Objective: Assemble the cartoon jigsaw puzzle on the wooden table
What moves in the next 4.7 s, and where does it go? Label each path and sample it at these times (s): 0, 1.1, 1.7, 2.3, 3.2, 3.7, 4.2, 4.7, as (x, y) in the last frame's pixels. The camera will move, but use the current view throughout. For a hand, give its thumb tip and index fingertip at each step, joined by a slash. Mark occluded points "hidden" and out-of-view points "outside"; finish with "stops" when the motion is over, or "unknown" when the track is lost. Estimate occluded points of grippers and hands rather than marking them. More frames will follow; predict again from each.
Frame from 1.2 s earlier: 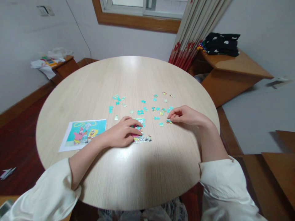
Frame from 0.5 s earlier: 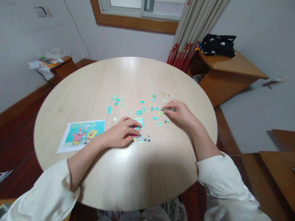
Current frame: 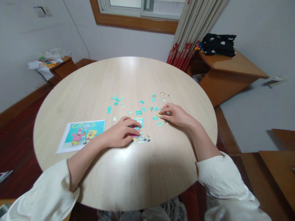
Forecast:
brown and yellow puzzle piece: (163, 93) (163, 93) (163, 93) (163, 93) (163, 93) (164, 94) (187, 120) hidden
left hand: (131, 135)/(140, 138) (129, 127)/(136, 131) (131, 126)/(137, 123) (129, 121)/(135, 119) (128, 123)/(134, 124) (126, 123)/(132, 123) (129, 125)/(132, 127) (128, 125)/(131, 127)
right hand: (161, 117)/(159, 117) (155, 113)/(151, 115) (164, 117)/(159, 120) (144, 118)/(137, 112) (157, 114)/(154, 120) (164, 98)/(162, 94) (188, 131)/(183, 120) (164, 119)/(159, 112)

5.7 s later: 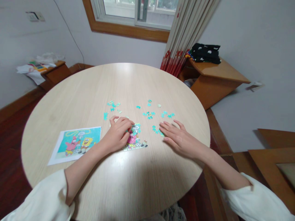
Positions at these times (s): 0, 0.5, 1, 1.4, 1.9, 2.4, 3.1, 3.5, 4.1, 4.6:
right hand: (164, 138)/(156, 129) (152, 128)/(147, 123) (152, 121)/(151, 122) (151, 105)/(149, 107) (162, 129)/(158, 126) (149, 125)/(145, 116) (170, 127)/(168, 114) (166, 127)/(163, 113) (158, 120)/(157, 107) (149, 113)/(149, 103)

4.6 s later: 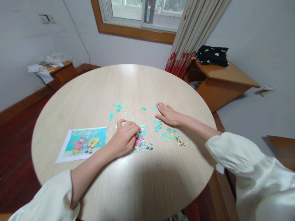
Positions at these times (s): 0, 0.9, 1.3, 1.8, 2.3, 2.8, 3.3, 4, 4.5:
left hand: (132, 135)/(136, 139) (131, 134)/(137, 137) (133, 137)/(142, 135) (133, 137)/(142, 135) (132, 136)/(142, 133) (133, 137)/(143, 135) (133, 136)/(142, 135) (141, 141)/(144, 132) (149, 146)/(144, 128)
right hand: (155, 116)/(154, 105) (167, 104)/(166, 106) (172, 128)/(168, 125) (166, 129)/(162, 124) (156, 122)/(152, 121) (151, 122)/(149, 115) (151, 124)/(148, 124) (167, 134)/(162, 122) (158, 139)/(158, 122)

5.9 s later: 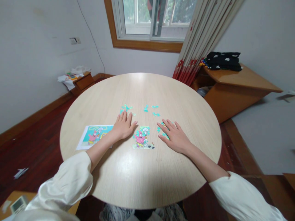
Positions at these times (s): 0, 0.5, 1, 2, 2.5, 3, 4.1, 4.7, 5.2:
left hand: (136, 122)/(131, 113) (137, 118)/(131, 110) (148, 140)/(146, 126) (152, 145)/(148, 128) (151, 143)/(148, 127) (148, 137)/(147, 127) (139, 132)/(146, 130) (137, 130)/(141, 131) (143, 133)/(148, 136)
right hand: (158, 135)/(157, 124) (158, 135)/(157, 124) (164, 130)/(161, 119) (174, 113)/(167, 109) (175, 112)/(169, 109) (177, 113)/(173, 117) (178, 139)/(175, 137) (178, 136)/(175, 137) (158, 129)/(155, 130)

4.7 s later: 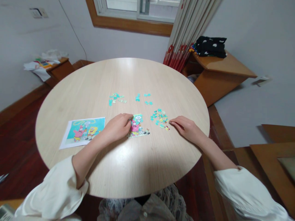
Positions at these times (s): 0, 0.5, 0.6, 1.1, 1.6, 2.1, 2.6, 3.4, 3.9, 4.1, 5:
left hand: (129, 121)/(133, 122) (136, 124)/(141, 126) (136, 124)/(141, 128) (133, 125)/(137, 130) (138, 128)/(136, 117) stops
right hand: (171, 124)/(168, 125) (152, 118)/(148, 119) (146, 118)/(143, 119) (147, 121)/(143, 123) (146, 123)/(144, 120) (146, 121)/(145, 119) (146, 121)/(145, 119) (158, 110)/(156, 113) (159, 114)/(159, 114) (157, 113)/(154, 112) (156, 113)/(154, 113)

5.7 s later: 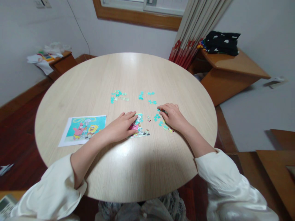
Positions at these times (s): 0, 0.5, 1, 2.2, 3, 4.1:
teal puzzle piece with dark marking: (159, 110) (150, 118) (150, 125) (146, 124) (145, 123) (166, 109)
right hand: (160, 112)/(156, 110) (153, 117)/(146, 112) (151, 129)/(149, 128) (149, 123)/(146, 127) (149, 119)/(142, 116) (165, 108)/(165, 108)

